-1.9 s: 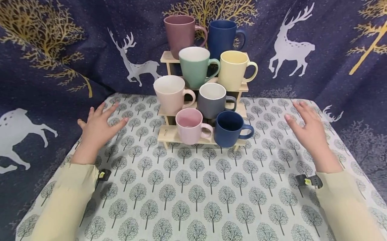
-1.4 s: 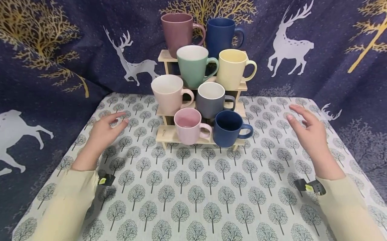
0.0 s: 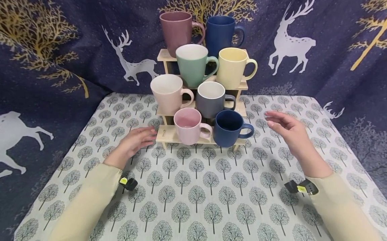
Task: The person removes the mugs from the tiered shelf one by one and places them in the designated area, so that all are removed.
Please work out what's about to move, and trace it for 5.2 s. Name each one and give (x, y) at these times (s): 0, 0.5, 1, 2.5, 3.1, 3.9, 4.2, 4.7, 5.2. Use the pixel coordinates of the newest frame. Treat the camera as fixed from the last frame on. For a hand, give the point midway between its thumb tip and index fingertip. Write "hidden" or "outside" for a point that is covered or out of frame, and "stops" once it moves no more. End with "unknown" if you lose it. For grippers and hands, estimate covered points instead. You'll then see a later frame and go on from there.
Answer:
small navy blue mug: (229, 129) (229, 129) (229, 129) (230, 129) (239, 130) (266, 121) (276, 112) (292, 101) (299, 94)
right hand: (267, 118) (254, 124) (251, 128) (251, 129) (262, 132) (291, 125) (303, 119) (318, 108) (318, 101)

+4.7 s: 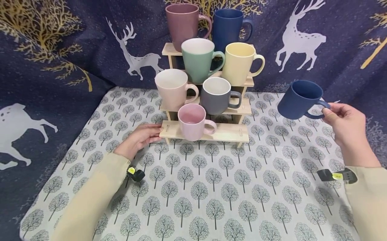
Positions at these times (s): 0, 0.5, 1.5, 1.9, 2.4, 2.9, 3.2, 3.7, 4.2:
small navy blue mug: (300, 99) (307, 92) (307, 93) stops

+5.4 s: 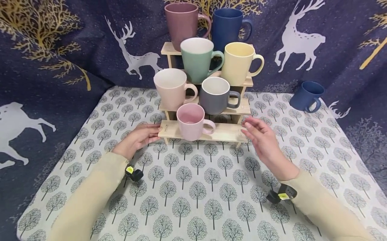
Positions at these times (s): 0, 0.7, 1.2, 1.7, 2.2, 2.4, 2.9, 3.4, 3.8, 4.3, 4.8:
small pink mug: (190, 122) (190, 122) (190, 122) (190, 122) (190, 122) (190, 122) (193, 121) (205, 130) (225, 135) (253, 130) (269, 116)
right hand: (246, 121) (216, 126) (211, 127) (211, 128) (211, 128) (211, 129) (215, 128) (229, 135) (249, 142) (277, 141) (290, 129)

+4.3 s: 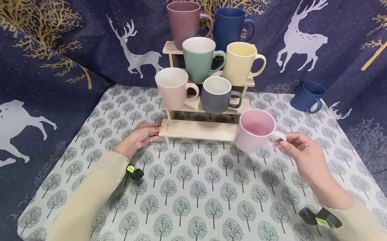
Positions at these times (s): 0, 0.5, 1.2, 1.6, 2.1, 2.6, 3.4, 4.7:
small pink mug: (255, 131) (270, 117) (280, 98) (281, 92) (282, 92) stops
right hand: (278, 141) (291, 129) (296, 108) (296, 101) (295, 99) (292, 101) (292, 102) (291, 104)

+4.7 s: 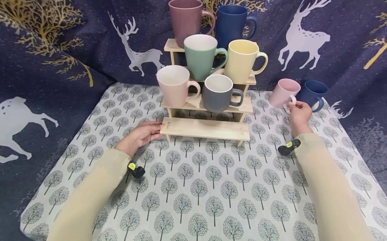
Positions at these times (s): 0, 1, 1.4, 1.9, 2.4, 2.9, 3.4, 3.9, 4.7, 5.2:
gray mug with white interior: (217, 93) (217, 93) (217, 93) (217, 93) (217, 93) (217, 93) (217, 96) (224, 101) (256, 105) (270, 102)
right hand: (292, 103) (289, 101) (264, 100) (245, 97) (239, 93) (238, 96) (239, 100) (247, 106) (280, 111) (294, 109)

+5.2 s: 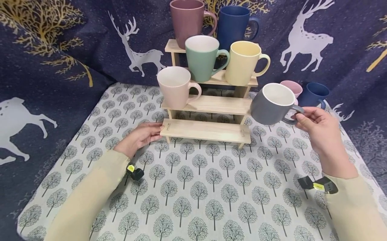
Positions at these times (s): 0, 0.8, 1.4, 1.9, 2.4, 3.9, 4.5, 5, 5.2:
gray mug with white interior: (272, 104) (273, 105) (266, 99) (262, 94) stops
right hand: (297, 112) (295, 113) (281, 108) (274, 103) (270, 101) (271, 101) (271, 103) (278, 104) (266, 105)

